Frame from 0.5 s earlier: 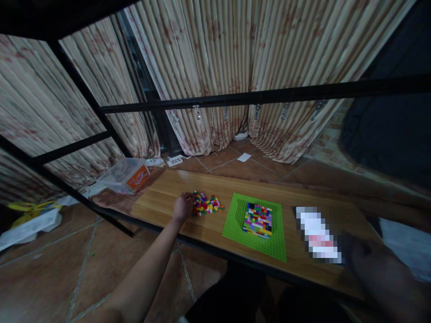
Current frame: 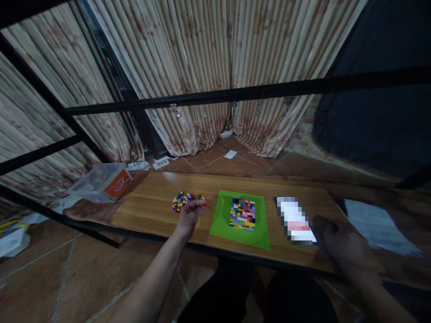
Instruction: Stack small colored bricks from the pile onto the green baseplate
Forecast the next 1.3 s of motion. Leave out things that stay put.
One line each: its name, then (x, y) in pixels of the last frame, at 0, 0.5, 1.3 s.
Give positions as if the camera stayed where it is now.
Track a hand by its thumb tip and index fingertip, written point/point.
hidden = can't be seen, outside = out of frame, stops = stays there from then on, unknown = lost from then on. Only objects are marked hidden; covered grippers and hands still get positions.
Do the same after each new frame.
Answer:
small red brick: (207, 205) (231, 203) (233, 202)
left hand: (208, 208)/(206, 204) (229, 207)/(232, 203) (234, 204)/(235, 198)

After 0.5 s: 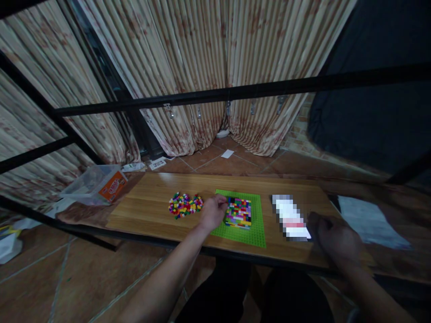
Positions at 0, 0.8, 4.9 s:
left hand: (225, 206)/(229, 203) (230, 203)/(231, 197) (192, 204)/(195, 207)

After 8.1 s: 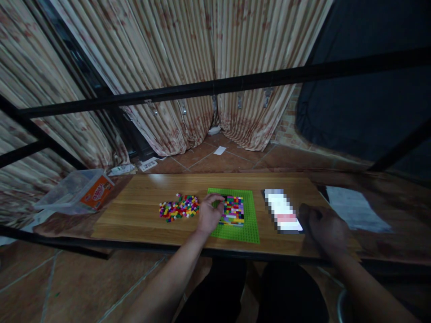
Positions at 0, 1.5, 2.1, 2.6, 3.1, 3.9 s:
small toy brick: hidden hidden hidden (194, 216) (224, 202) (225, 199)
left hand: (222, 203)/(226, 201) (188, 218)/(189, 214) (195, 218)/(195, 214) (195, 217)/(198, 216) (227, 202)/(228, 202) (227, 200)/(225, 194)

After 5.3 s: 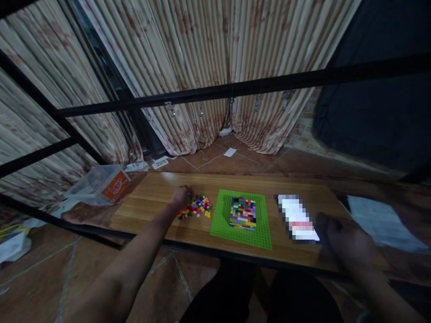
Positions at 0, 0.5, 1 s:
small toy brick: hidden (196, 193) (205, 197)
left hand: (190, 197)/(193, 196) (195, 194)/(197, 196) (204, 198)/(207, 199)

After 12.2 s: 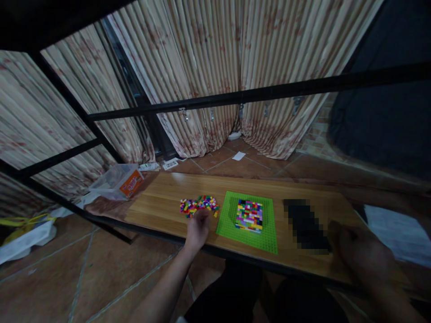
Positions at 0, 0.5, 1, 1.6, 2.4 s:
small toy brick: hidden hidden (223, 211) (245, 207) (244, 204)
left hand: (208, 217)/(210, 213) (214, 218)/(216, 211) (223, 214)/(228, 212) (245, 206)/(249, 207) (247, 206)/(245, 199)

